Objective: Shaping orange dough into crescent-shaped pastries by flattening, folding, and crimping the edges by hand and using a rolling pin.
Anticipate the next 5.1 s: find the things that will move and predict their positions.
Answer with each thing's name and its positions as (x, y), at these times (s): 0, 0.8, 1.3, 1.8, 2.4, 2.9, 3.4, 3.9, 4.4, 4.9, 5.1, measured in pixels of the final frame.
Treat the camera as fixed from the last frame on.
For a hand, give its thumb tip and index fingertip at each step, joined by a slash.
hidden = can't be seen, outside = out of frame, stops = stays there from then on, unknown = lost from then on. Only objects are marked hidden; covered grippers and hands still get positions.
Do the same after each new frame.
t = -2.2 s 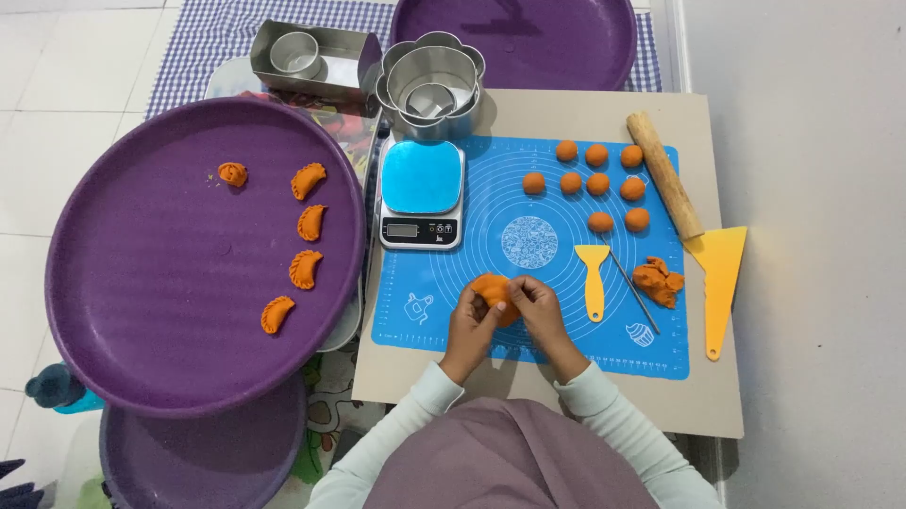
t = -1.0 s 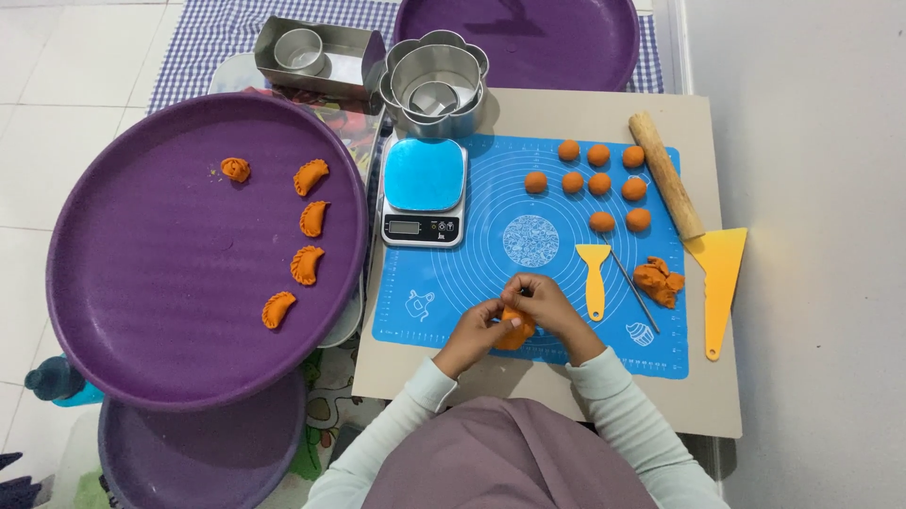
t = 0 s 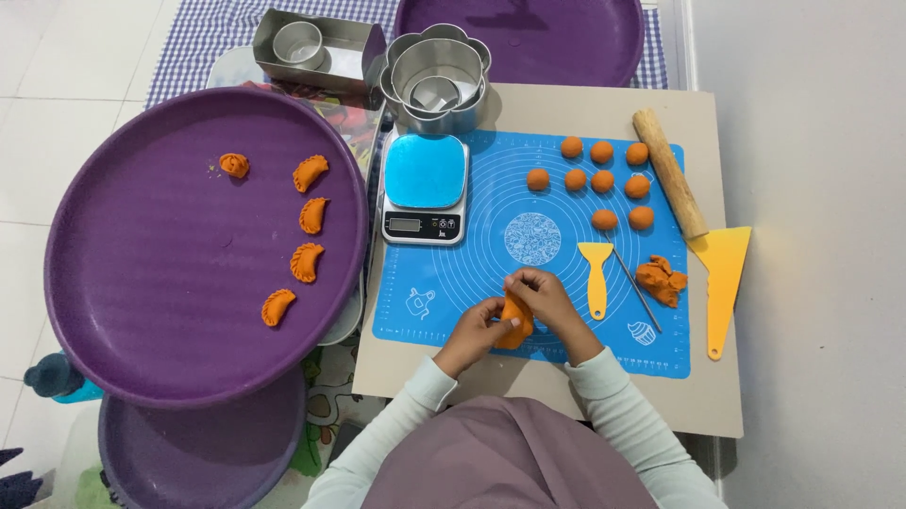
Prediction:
orange dough pastry: (515, 320) (511, 307) (505, 301) (498, 294) (503, 292) (503, 288) (497, 292) (499, 294) stops
left hand: (519, 319)/(520, 304) (515, 312)/(512, 298) (509, 303)/(505, 289) (498, 296)/(491, 275) (506, 297)/(494, 267) (505, 291)/(502, 265) (498, 293)/(494, 264) (500, 296)/(493, 267) (500, 300)/(487, 271) stops
right hand: (502, 275)/(503, 289) (501, 278)/(499, 277) (504, 271)/(506, 283) (507, 271)/(505, 282) (509, 257)/(501, 252) (482, 244)/(479, 257) (480, 258)/(480, 261) (484, 266)/(482, 266) (485, 272)/(488, 278) (495, 262)/(495, 277) (494, 271)/(490, 273)

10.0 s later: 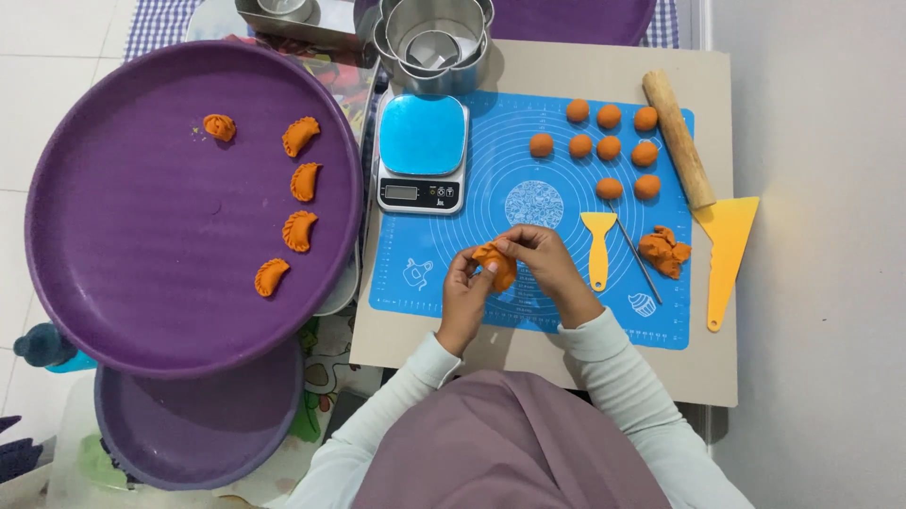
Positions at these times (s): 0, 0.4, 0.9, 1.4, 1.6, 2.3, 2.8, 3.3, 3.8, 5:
left hand: (490, 264)/(485, 249) (492, 267)/(488, 252) (490, 267)/(482, 251) (507, 273)/(498, 255) (504, 271)/(501, 254) (502, 276)/(501, 258) (501, 276)/(497, 255) (502, 278)/(497, 255) (502, 279)/(497, 257) (499, 272)/(492, 251)
right hand: (495, 241)/(493, 243) (505, 225)/(498, 238) (493, 244)/(490, 245) (495, 250)/(496, 251) (498, 243)/(493, 243) (498, 250)/(500, 251) (501, 259)/(499, 250) (501, 256)/(502, 256) (511, 243)/(506, 252) (513, 231)/(507, 246)

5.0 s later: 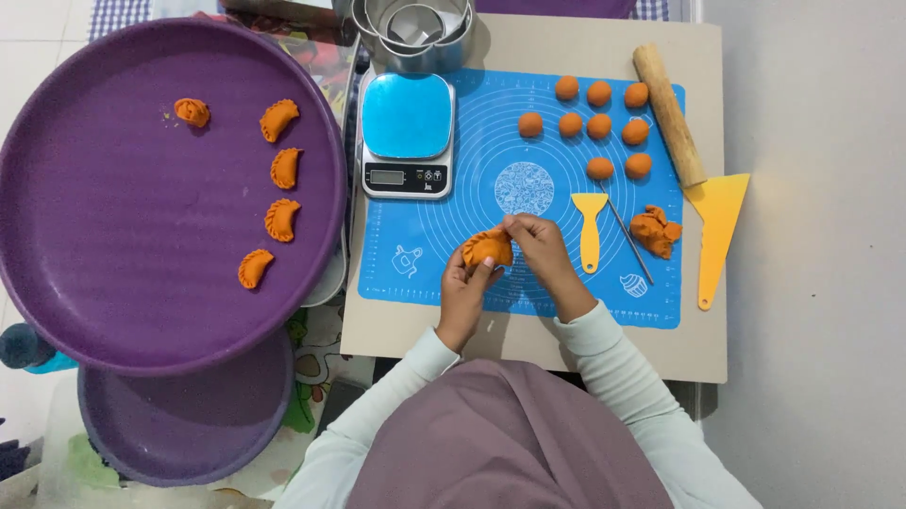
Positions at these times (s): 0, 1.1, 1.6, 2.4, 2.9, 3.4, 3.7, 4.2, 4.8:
right hand: (502, 215)/(496, 231) (498, 228)/(492, 230) (495, 227)/(493, 232) (502, 222)/(494, 221) (492, 227)/(487, 227) (496, 228)/(493, 235) (502, 216)/(494, 227) (494, 232)/(488, 236) (496, 229)/(493, 232)

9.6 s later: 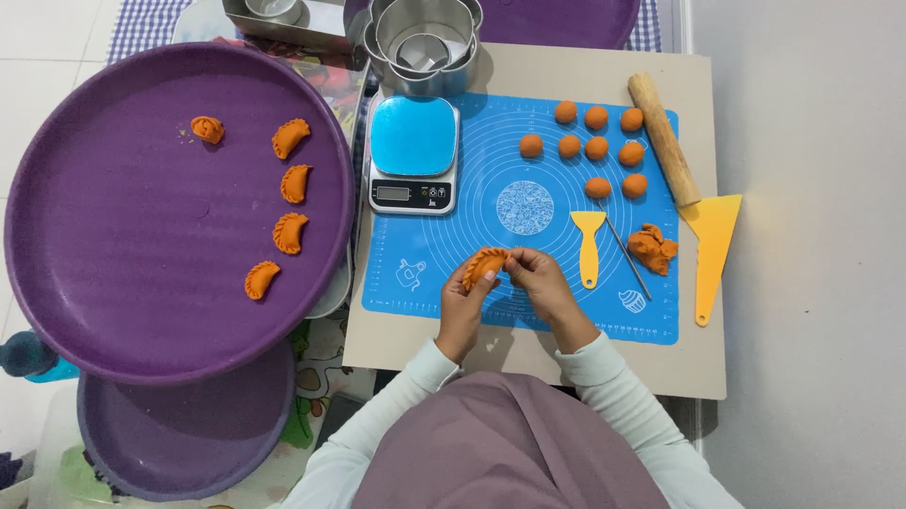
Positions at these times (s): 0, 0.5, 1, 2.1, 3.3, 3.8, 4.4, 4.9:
orange dough pastry: (484, 267) (475, 262) (224, 262) (215, 273) stops
orange dough ball: (531, 146) (531, 146) (531, 146) (531, 146) (531, 146) (478, 284) (515, 325) (503, 320)
left hand: (492, 271)/(484, 249) (480, 266)/(473, 247) (244, 257)/(219, 251) (213, 269)/(129, 267) (435, 273)/(376, 236) (485, 281)/(494, 285) (516, 314)/(502, 346) (517, 322)/(497, 337)
right hand: (503, 256)/(499, 259) (505, 256)/(492, 248) (501, 286)/(499, 270) (557, 256)/(573, 224) (527, 147)/(529, 131) (475, 287)/(463, 276) (498, 348)/(508, 315) (507, 359)/(524, 320)

